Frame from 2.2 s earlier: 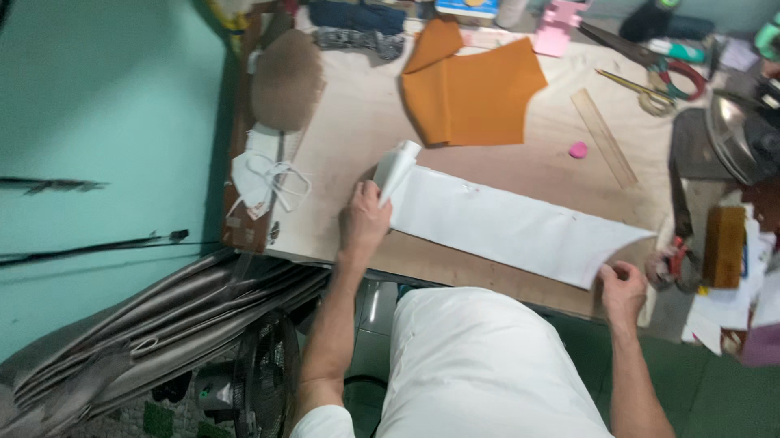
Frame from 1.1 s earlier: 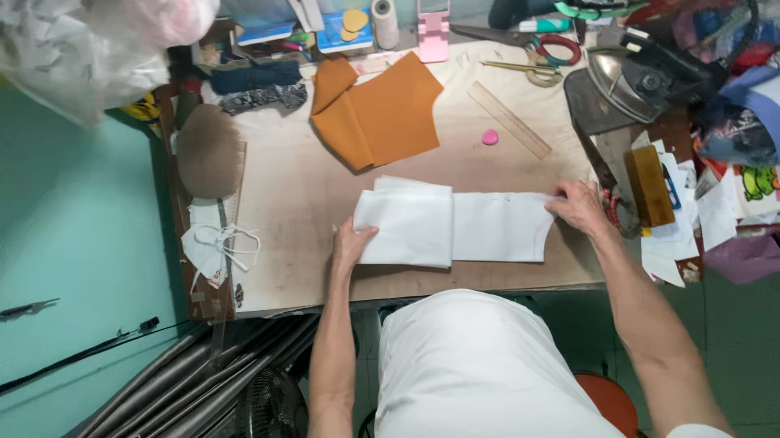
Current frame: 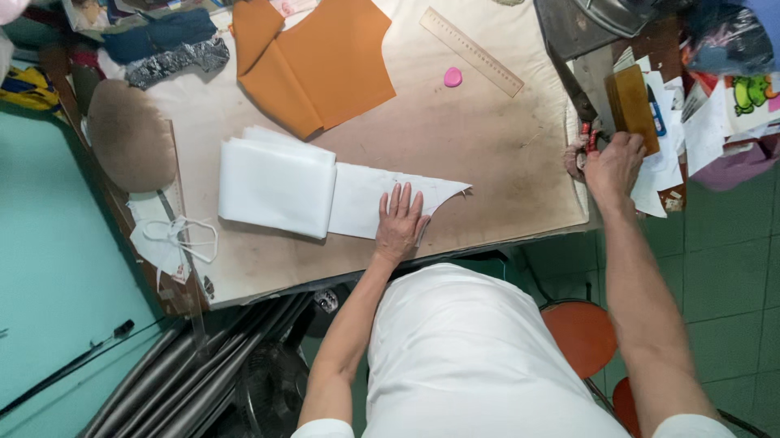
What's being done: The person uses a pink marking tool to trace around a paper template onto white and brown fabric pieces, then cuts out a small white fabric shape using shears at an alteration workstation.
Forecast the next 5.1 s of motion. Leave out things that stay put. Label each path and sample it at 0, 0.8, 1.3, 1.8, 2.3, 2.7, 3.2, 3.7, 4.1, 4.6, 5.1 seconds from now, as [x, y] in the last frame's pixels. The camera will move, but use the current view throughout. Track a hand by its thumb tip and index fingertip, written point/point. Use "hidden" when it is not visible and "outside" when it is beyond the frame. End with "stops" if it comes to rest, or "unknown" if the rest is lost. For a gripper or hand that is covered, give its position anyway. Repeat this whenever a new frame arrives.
large shears with wrapped red handles: [586, 124] [577, 137] [459, 280] [449, 257] [451, 258] [452, 258] [451, 257] [452, 258] [452, 257] [451, 253] [467, 245]
left hand: [429, 214]/[421, 193] [396, 202]/[404, 193] [416, 208]/[422, 195] stops
right hand: [598, 153]/[617, 139] [572, 170]/[560, 178] [465, 300]/[466, 316] [452, 280]/[448, 291] [450, 279]/[449, 292] [453, 279]/[449, 291] [448, 278]/[443, 288] [454, 279]/[448, 291] [450, 278]/[446, 290] [456, 273]/[449, 287] [454, 273]/[455, 275]

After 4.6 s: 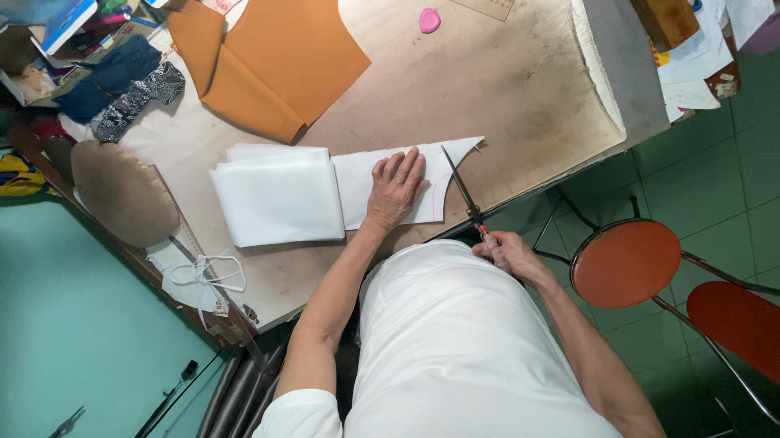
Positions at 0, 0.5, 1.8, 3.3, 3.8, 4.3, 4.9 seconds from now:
large shears with wrapped red handles: [475, 215] [490, 200] [536, 132] [531, 132] [515, 140] stops
left hand: [427, 181]/[425, 157] [428, 182]/[424, 158] [433, 204]/[415, 206] stops
right hand: [486, 236]/[482, 252] [484, 233]/[486, 236] [571, 129]/[581, 130] [554, 127]/[572, 132] [539, 136]/[560, 136] [535, 138]/[556, 131] [534, 132]/[555, 126]

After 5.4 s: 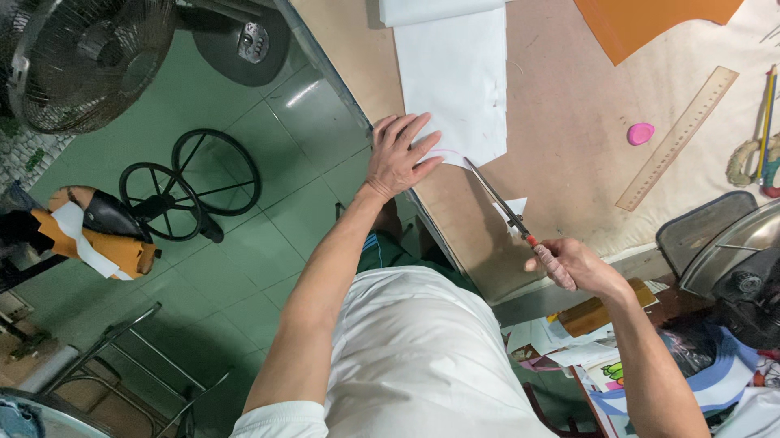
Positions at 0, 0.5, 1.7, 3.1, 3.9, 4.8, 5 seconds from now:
large shears with wrapped red handles: [519, 225] [523, 221] [532, 201] [536, 181] [535, 168] [530, 158] [530, 156]
left hand: [445, 156]/[442, 133] [444, 156]/[443, 133] [442, 153]/[433, 135] [438, 153]/[424, 125] stops
right hand: [526, 245]/[529, 262] [537, 250]/[543, 263] [555, 220]/[581, 237] [562, 197]/[577, 214] [565, 181]/[579, 194] [562, 169]/[578, 184] [558, 182]/[581, 175]

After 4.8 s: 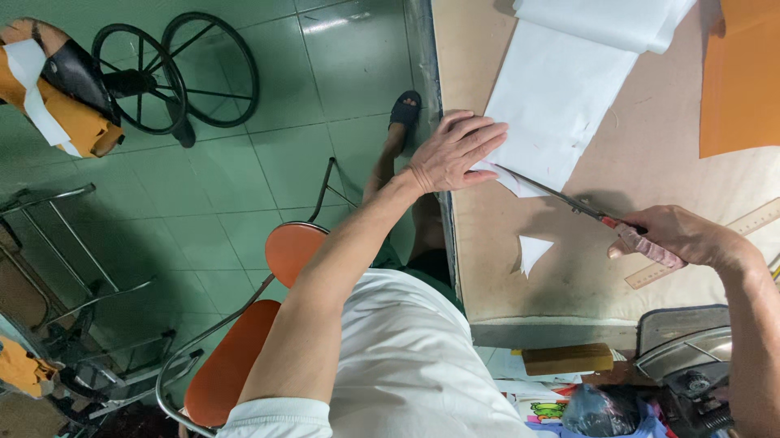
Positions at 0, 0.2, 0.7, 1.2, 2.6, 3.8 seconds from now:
large shears with wrapped red handles: [587, 212] [587, 210] [584, 210] [582, 204] [569, 194] [561, 301]
curved white fabric scrap: hidden hidden hidden hidden [496, 178] [495, 211]
left hand: [502, 174]/[506, 134] [500, 174]/[505, 134] [489, 139]/[485, 102] [479, 145]/[485, 101] [480, 147]/[485, 102] [484, 216]/[481, 214]
right hand: [616, 237]/[622, 256] [605, 247]/[628, 249] [607, 248]/[625, 254] [598, 242]/[629, 242] [585, 233]/[614, 230] [557, 330]/[540, 338]

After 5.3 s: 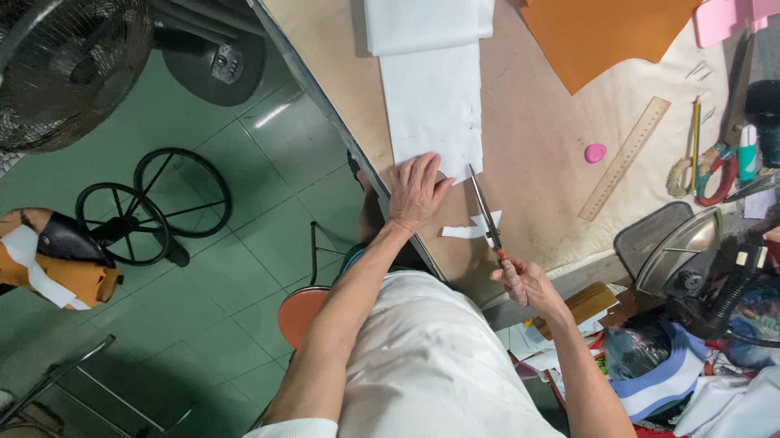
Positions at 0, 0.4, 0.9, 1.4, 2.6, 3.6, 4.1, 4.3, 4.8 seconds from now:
large shears with wrapped red handles: [494, 235] [495, 234] [497, 234] [497, 230] [505, 214] [515, 195] [518, 186] [519, 180] [521, 172]
right hand: [498, 257]/[497, 271] [498, 257]/[498, 269] [502, 257]/[502, 267] [500, 259]/[503, 263] [509, 239]/[513, 242] [531, 225]/[544, 237] [535, 222]/[552, 226] [540, 198]/[548, 215] [546, 189]/[562, 204]

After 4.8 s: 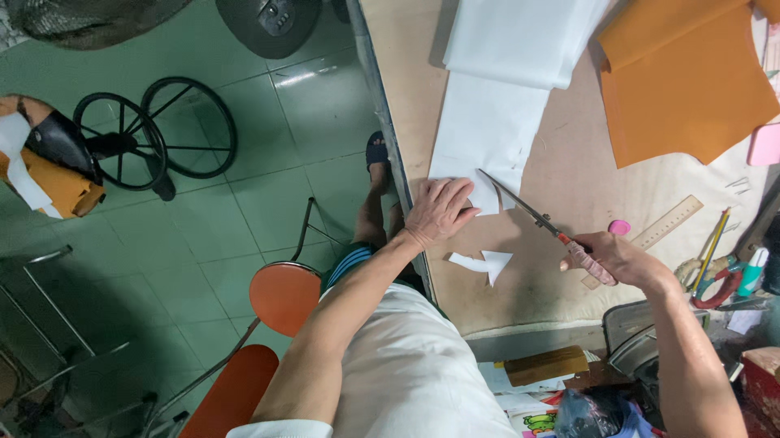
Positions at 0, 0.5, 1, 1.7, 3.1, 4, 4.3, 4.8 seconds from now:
large shears with wrapped red handles: [547, 225] [550, 217] [548, 207] [542, 193] [518, 170] [547, 281] [558, 296] [558, 296]
left hand: [480, 209]/[471, 184] [480, 209]/[469, 185] [479, 206]/[469, 185] [480, 205]/[469, 184] [478, 204]/[466, 185] [481, 213]/[479, 195] [472, 223]/[480, 214] [456, 245]/[492, 235]
right hand: [566, 250]/[576, 268] [570, 238]/[576, 259] [568, 227]/[573, 244] [558, 218]/[575, 227] [544, 179]/[561, 197] [522, 305]/[534, 309] [484, 273]/[515, 281] [465, 223]/[465, 225]

